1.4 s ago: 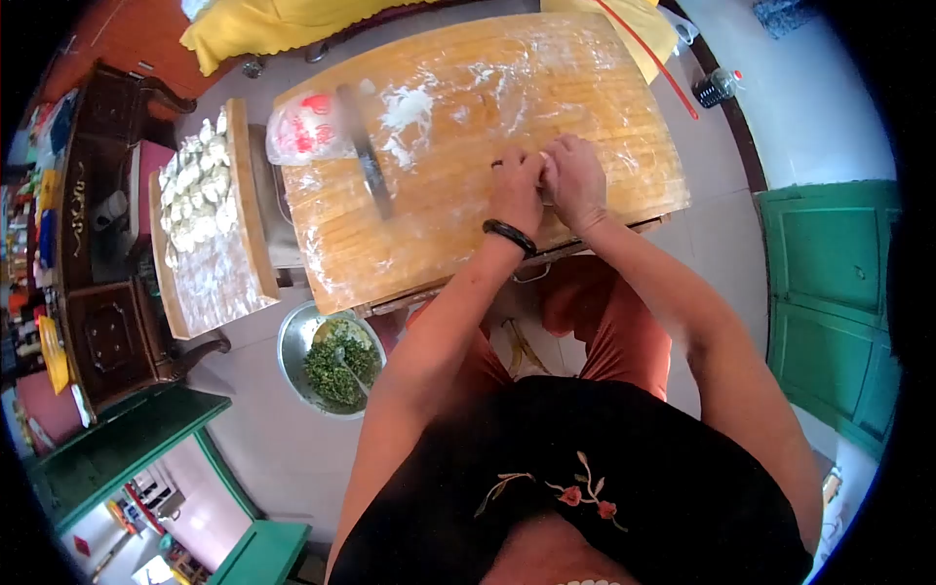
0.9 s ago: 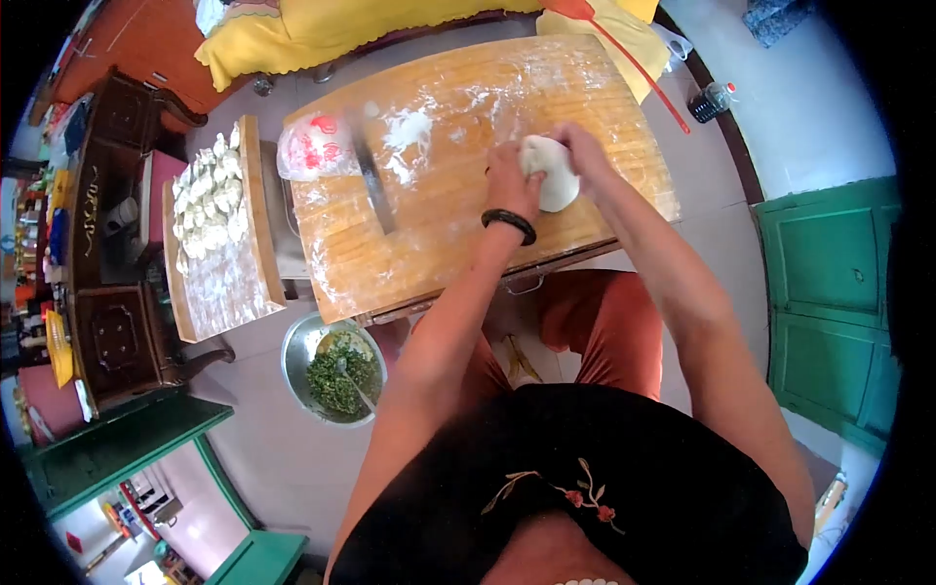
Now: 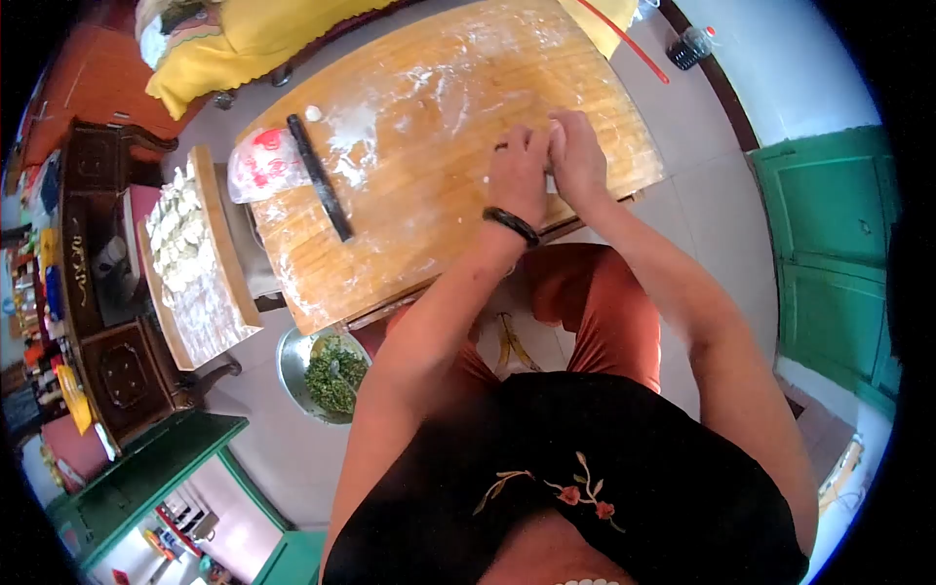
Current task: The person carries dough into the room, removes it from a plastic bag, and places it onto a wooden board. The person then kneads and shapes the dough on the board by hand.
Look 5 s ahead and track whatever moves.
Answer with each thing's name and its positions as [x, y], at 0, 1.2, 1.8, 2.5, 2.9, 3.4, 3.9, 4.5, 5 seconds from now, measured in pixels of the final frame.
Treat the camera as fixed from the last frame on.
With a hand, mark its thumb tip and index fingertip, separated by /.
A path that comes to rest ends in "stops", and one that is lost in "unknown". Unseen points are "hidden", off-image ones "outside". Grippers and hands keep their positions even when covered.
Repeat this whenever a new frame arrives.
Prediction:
large piece of white dough: [553, 152] [540, 133] [521, 132] [530, 141] [577, 163] [541, 161] [525, 135] [530, 124] [515, 136]
left hand: [543, 159]/[539, 140] [534, 141]/[507, 126] [516, 140]/[492, 122] [524, 153]/[506, 130] [558, 180]/[560, 145] [504, 167]/[485, 136] [486, 145]/[473, 112] [496, 191]/[480, 160] [496, 177]/[483, 152]
right hand: [551, 123]/[551, 126] [538, 85]/[539, 100] [522, 88]/[532, 96] [531, 100]/[542, 107] [583, 114]/[567, 131] [522, 114]/[534, 119] [504, 80]/[521, 82] [545, 41]/[530, 57] [495, 88]/[505, 74]

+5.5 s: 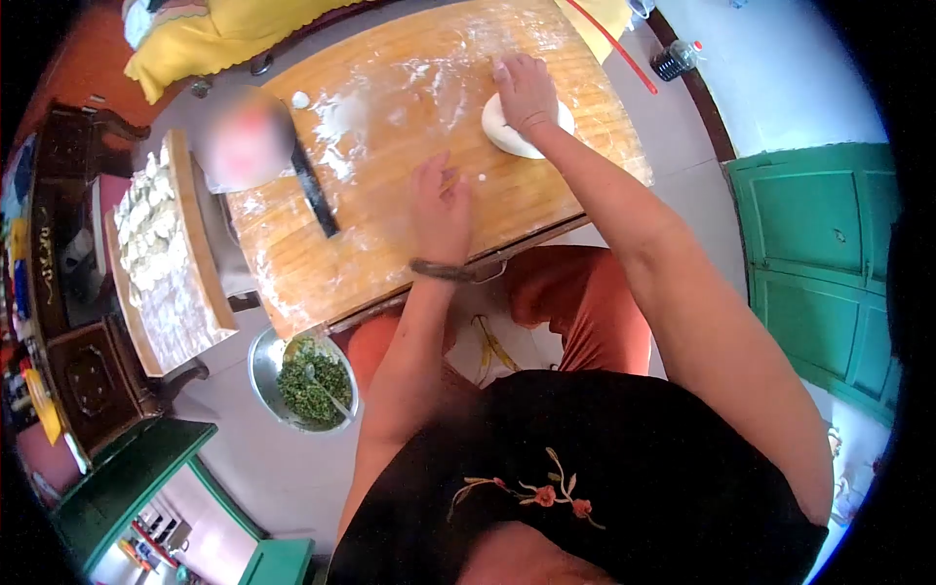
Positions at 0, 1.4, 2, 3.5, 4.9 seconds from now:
large piece of white dough: [525, 124] [503, 125] [497, 124] [482, 127] [286, 207]
left hand: [462, 178]/[449, 152] [447, 174]/[440, 153] [451, 184]/[445, 162] [453, 171]/[447, 152] [289, 207]/[281, 206]
right hand: [500, 66]/[502, 64] [524, 19]/[505, 22] [488, 69]/[481, 58] [495, 116]/[519, 82] [332, 170]/[314, 147]

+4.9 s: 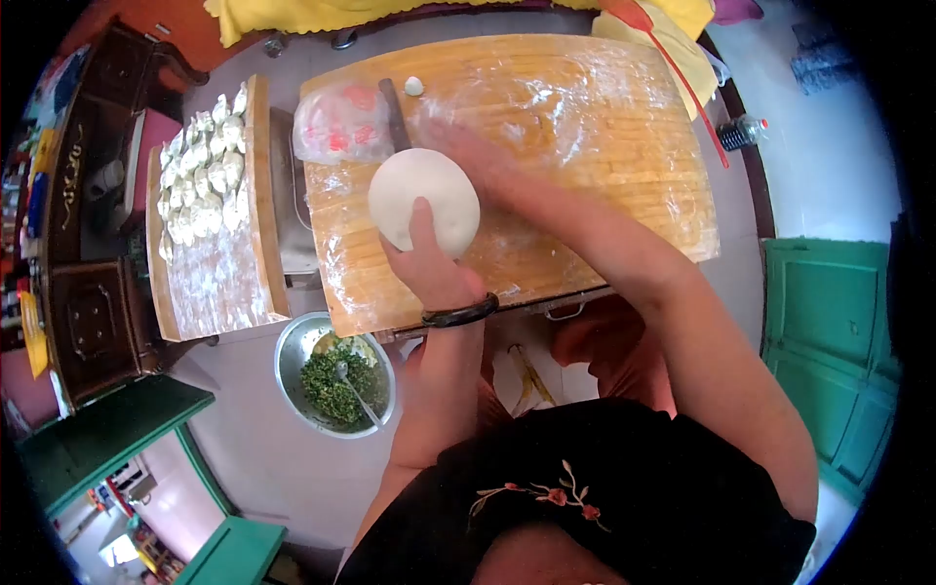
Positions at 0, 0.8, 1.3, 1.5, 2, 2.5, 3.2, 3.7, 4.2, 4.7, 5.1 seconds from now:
large piece of white dough: [424, 203] [466, 197] [495, 193] [482, 191] [511, 188] [512, 189] [515, 189] [513, 191] [512, 194] [513, 197] [569, 181]
left hand: [418, 203]/[394, 197] [456, 190]/[427, 188] [478, 181]/[453, 170] [469, 177]/[450, 167] [491, 169]/[477, 161] [491, 168]/[476, 162] [498, 168]/[483, 162] [497, 168]/[481, 164] [498, 169]/[481, 162] [499, 169]/[483, 165] [544, 162]/[540, 150]
right hand: [441, 171]/[426, 141] [523, 234]/[499, 192] [535, 212]/[509, 177] [592, 221]/[568, 184] [611, 252]/[592, 224] [598, 219]/[601, 216] [591, 231]/[598, 232] [597, 233]/[594, 224] [590, 277]/[590, 266] [599, 326]/[598, 318] [617, 253]/[619, 244]

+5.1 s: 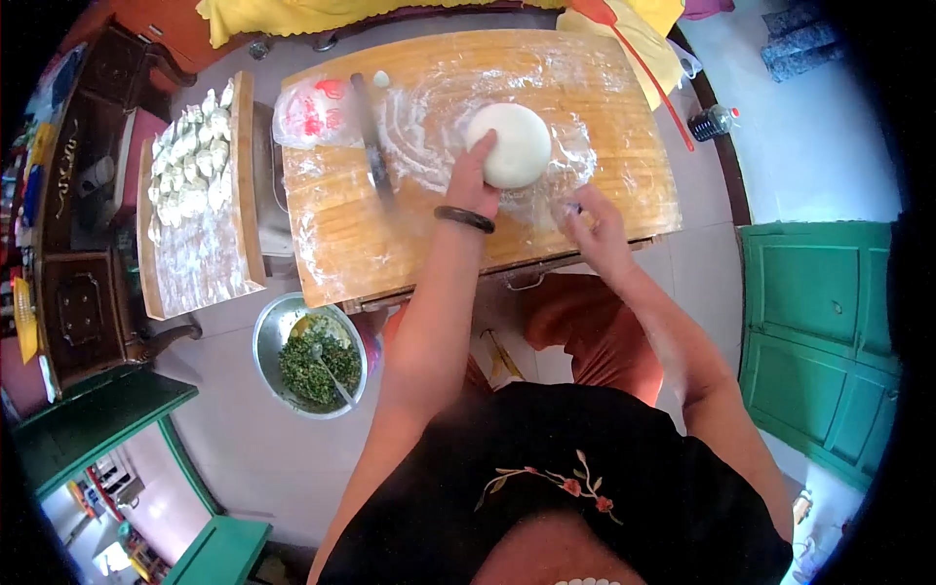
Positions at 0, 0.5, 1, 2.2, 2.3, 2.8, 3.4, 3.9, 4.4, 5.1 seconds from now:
large piece of white dough: [507, 145] [498, 147] [498, 160] [521, 150] [525, 154] [520, 150] [540, 164] [530, 141] [548, 138] [548, 153]
left hand: [492, 136]/[491, 127] [477, 131]/[465, 125] [461, 136]/[449, 133] [529, 154]/[516, 126] [534, 159]/[519, 127] [534, 159]/[512, 127] [540, 170]/[541, 148] [499, 129]/[534, 132] [534, 150]/[521, 148] [539, 151]/[500, 123]
right hand: [565, 215]/[566, 207] [528, 129]/[530, 110] [493, 143]/[501, 137] [532, 153]/[530, 122] [535, 156]/[532, 126] [530, 158]/[528, 127] [555, 152]/[540, 128] [529, 167]/[552, 125] [557, 146]/[573, 112] [538, 144]/[553, 114]

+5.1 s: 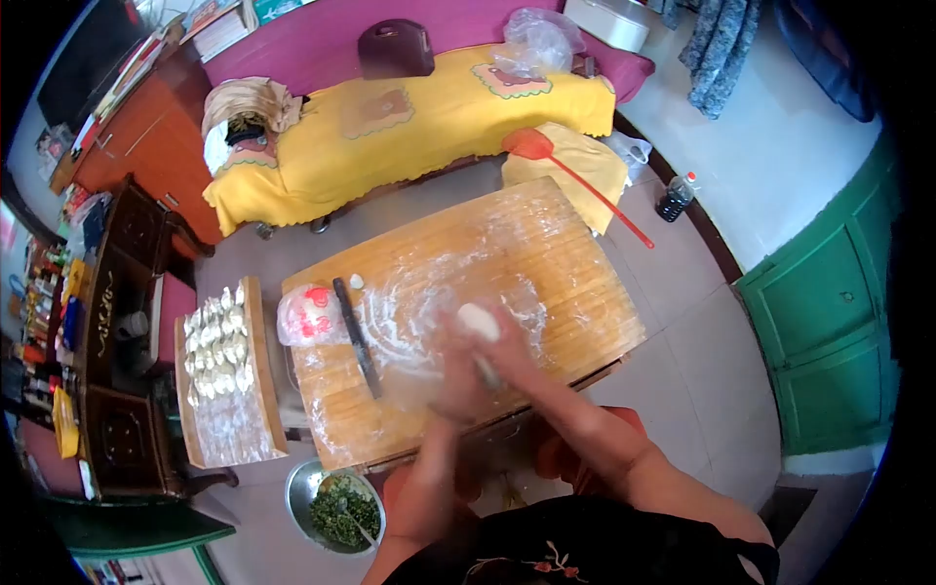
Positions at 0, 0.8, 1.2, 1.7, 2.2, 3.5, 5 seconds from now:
large piece of white dough: [480, 333] [476, 330] [463, 341] [468, 356] [475, 334] [513, 442] [557, 546]
left hand: [466, 338]/[440, 315] [460, 332]/[456, 312] [459, 328]/[433, 308] [425, 328]/[422, 310] [494, 357]/[457, 326] [551, 483]/[550, 452] [601, 584]/[595, 554]
right hand: [468, 330]/[481, 295] [466, 327]/[475, 305] [489, 326]/[486, 299] [458, 357]/[455, 353] [505, 305]/[467, 315] [547, 401]/[497, 395] [594, 496]/[490, 496]

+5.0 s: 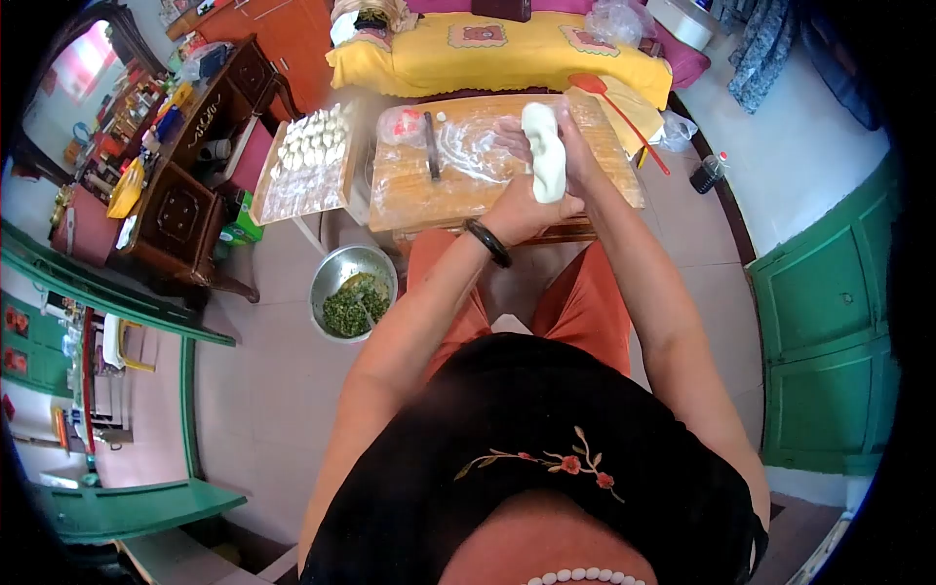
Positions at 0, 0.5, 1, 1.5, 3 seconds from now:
large piece of white dough: [544, 152] [536, 164] [509, 147] [530, 126] [501, 134]
left hand: [574, 194]/[570, 181] [511, 147]/[539, 153] [508, 111]/[526, 121] [545, 162]/[543, 163] [487, 122]/[509, 129]
right hand: [561, 99]/[510, 119] [515, 149]/[515, 153] [530, 140]/[507, 166] [532, 89]/[510, 103] [502, 131]/[506, 131]

